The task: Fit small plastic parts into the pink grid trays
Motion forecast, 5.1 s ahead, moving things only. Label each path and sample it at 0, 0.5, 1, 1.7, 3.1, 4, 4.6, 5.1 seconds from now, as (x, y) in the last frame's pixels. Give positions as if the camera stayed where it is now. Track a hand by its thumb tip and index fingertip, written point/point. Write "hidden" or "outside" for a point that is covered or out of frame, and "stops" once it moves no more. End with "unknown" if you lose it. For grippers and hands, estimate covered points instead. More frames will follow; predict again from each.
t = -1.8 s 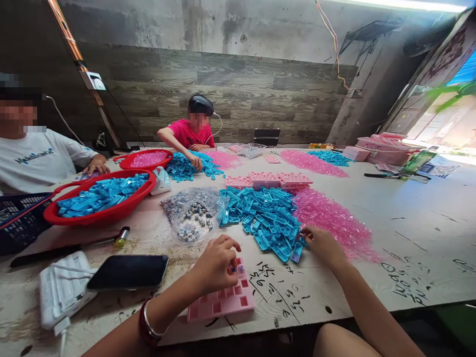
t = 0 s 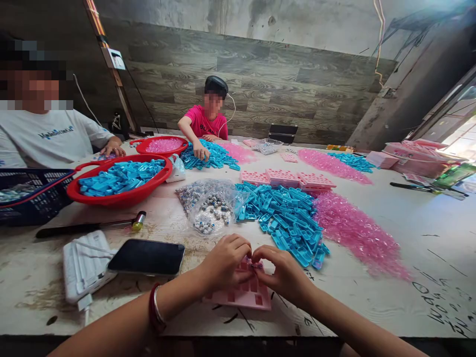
pink grid tray: (239, 287) (238, 287) (238, 285) (239, 285) (241, 276) (250, 287) (256, 286) (250, 280)
left hand: (253, 272)/(250, 262) (253, 271)/(252, 266) (254, 268)/(253, 265) (254, 269)/(251, 269) (242, 256)/(249, 248) (260, 272)/(255, 269) (257, 264)/(254, 262) (256, 270)/(252, 259)
right hand: (260, 268)/(254, 268) (253, 270)/(249, 274) (254, 268)/(251, 272) (254, 267)/(255, 276) (260, 246)/(259, 241) (251, 272)/(249, 264) (255, 267)/(259, 264) (253, 270)/(255, 270)

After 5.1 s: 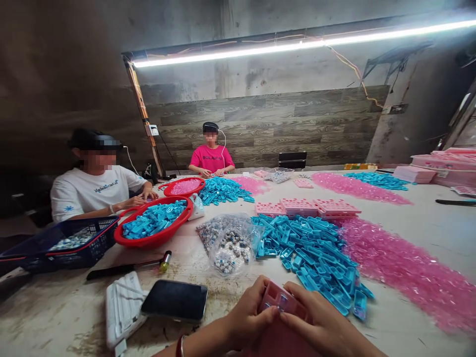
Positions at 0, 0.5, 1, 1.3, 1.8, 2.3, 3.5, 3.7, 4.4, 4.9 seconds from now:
pink grid tray: (277, 327) (280, 327) (282, 327) (281, 326) (267, 334) (276, 322) (280, 325) stops
left hand: (280, 313)/(276, 302) (283, 310)/(278, 303) (280, 304)/(277, 298) (279, 300)/(276, 296) (279, 310)/(272, 279) (231, 258)/(233, 264) (279, 321)/(286, 322) (277, 313)/(288, 316) (273, 311)/(282, 316) (273, 309)/(280, 314)
right hand: (279, 315)/(282, 316) (284, 315)/(282, 317) (278, 308)/(281, 313) (276, 305)/(279, 311) (284, 314)/(269, 301) (301, 308)/(294, 303) (295, 308)/(289, 309) (294, 308)/(289, 309) (295, 311)/(293, 313) (295, 312)/(291, 311)

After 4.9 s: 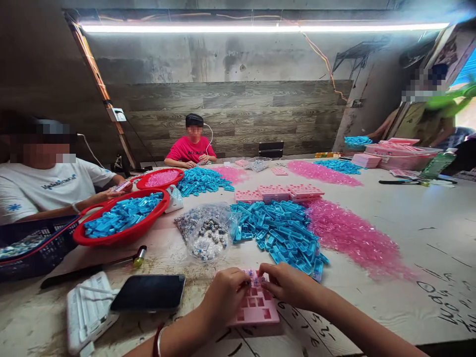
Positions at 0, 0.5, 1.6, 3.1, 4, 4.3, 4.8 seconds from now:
pink grid tray: (251, 301) (251, 301) (252, 302) (256, 292) (245, 303) stops
left hand: (247, 285)/(253, 289) (245, 283)/(250, 285) (246, 281)/(250, 283) (247, 281)/(256, 275) (239, 276)/(250, 270) stops

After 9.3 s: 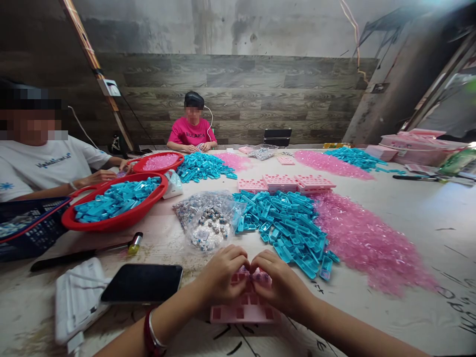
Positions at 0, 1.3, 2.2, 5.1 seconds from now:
left hand: (244, 279)/(248, 273) (250, 282)/(249, 279) (252, 278)/(249, 284) (246, 278)/(240, 284)
right hand: (261, 278)/(252, 278) (257, 280)/(256, 289) (252, 279)/(248, 290) unknown

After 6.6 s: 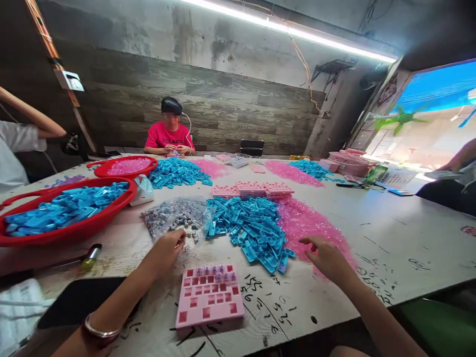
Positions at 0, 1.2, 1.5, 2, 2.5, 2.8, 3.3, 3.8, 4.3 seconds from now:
pink grid tray: (210, 296) (215, 296) (216, 295) (221, 293) (216, 294) (213, 296) (212, 297) (212, 299) (216, 300)
left hand: (184, 241)/(188, 241) (209, 282)/(216, 284) (211, 281)/(218, 283) (212, 281)/(215, 284) (210, 276)/(215, 274) (208, 284)/(214, 269) (207, 283)/(213, 271) (212, 280)/(211, 281) (211, 282)/(207, 291)
right hand: (307, 249)/(297, 242) (248, 276)/(245, 277) (249, 273)/(246, 277) (246, 272)/(246, 278) (238, 264)/(234, 262) (219, 278)/(212, 279) (218, 277)/(212, 277) (213, 279)/(213, 288) (217, 280)/(215, 290)

